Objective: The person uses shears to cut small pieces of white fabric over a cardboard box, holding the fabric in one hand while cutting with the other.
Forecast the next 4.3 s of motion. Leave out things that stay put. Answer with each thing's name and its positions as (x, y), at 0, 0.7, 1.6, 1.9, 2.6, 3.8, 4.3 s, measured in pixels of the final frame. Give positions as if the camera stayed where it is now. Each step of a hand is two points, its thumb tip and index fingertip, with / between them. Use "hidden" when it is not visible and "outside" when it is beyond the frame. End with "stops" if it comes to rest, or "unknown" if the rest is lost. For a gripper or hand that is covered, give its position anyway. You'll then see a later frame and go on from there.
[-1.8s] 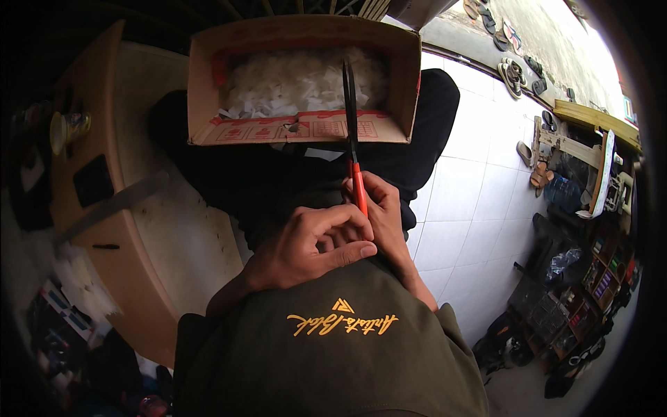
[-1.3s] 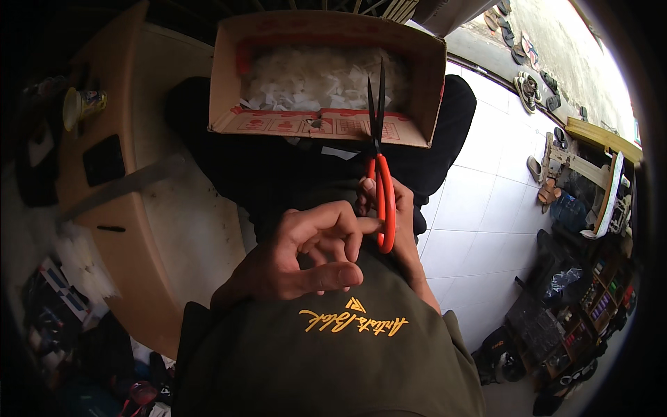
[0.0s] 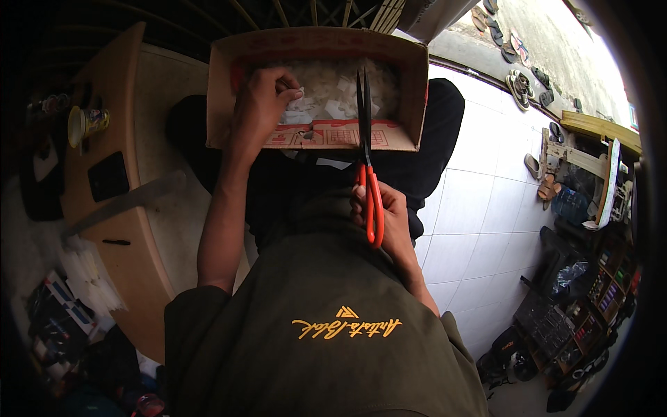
small white fabric piece: (299, 93) (360, 96) (310, 104) hidden hidden hidden hidden
small white fabric piece: hidden hidden hidden hidden (327, 95) (362, 116) (362, 116)
left hand: (302, 91)/(297, 85) (353, 87)/(352, 84) (314, 114)/(309, 117) (335, 111)/(328, 98) (329, 100)/(316, 89) (357, 120)/(354, 117) (356, 120)/(354, 115)
right hand: (360, 188)/(352, 195) (360, 186)/(353, 195) (359, 183)/(351, 191) (359, 185)/(351, 192) (375, 183)/(349, 169) (387, 182)/(350, 168) (359, 189)/(348, 168)

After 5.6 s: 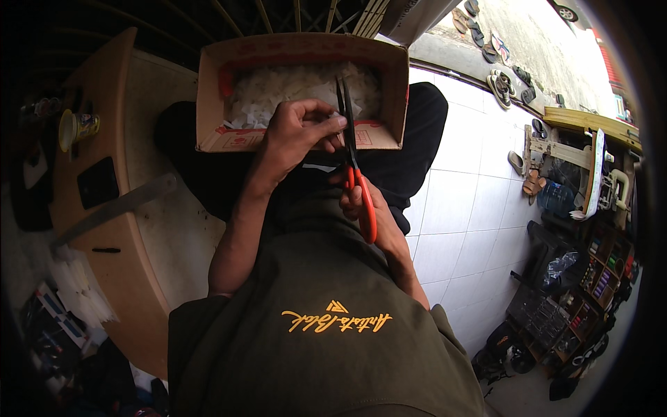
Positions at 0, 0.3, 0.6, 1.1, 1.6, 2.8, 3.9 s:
left hand: (343, 119)/(342, 118) (338, 110)/(337, 106) (339, 114)/(335, 108) (336, 110)/(332, 104) (336, 116)/(336, 110) (337, 123)/(337, 117) (331, 126)/(332, 120)
right hand: (350, 188)/(333, 179) (343, 199)/(339, 174) (337, 193)/(341, 179) (333, 199)/(343, 176) (332, 196)/(348, 173) (331, 194)/(347, 173) (334, 187)/(345, 186)

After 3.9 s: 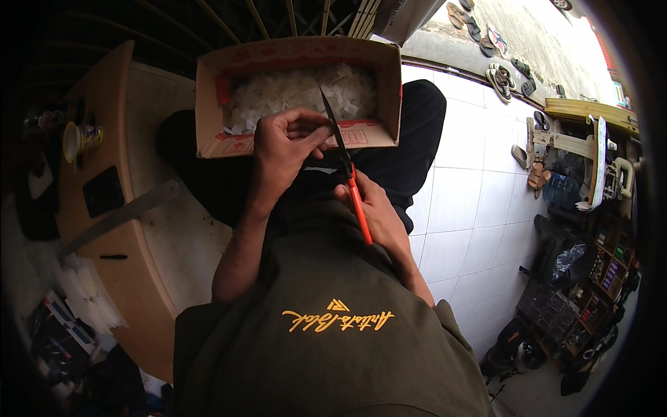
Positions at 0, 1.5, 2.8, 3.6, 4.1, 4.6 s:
small white fabric piece: (332, 127) (325, 113) (333, 125) hidden hidden (340, 119)
left hand: (328, 128)/(328, 122) (323, 112)/(320, 103) (332, 121)/(331, 110) (333, 122)/(333, 113) (333, 123)/(332, 115) (338, 122)/(343, 108)

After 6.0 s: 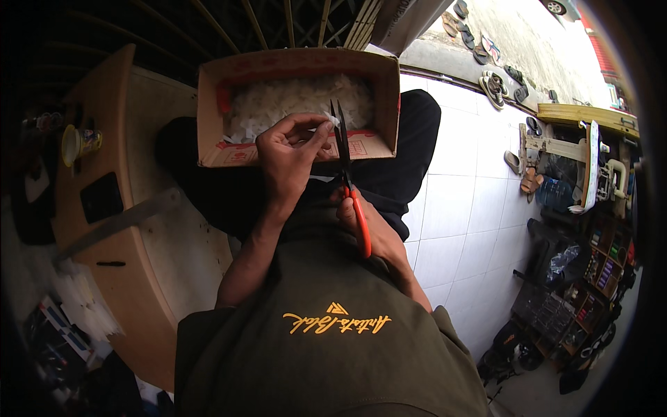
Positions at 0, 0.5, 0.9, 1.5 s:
small white fabric piece: (332, 120) (333, 133) hidden hidden
left hand: (330, 125)/(327, 119) (326, 135)/(324, 130) (270, 124)/(265, 116) (297, 97)/(299, 86)
right hand: (338, 199)/(340, 202) (335, 193)/(349, 213) (350, 193)/(337, 204) (351, 185)/(338, 196)

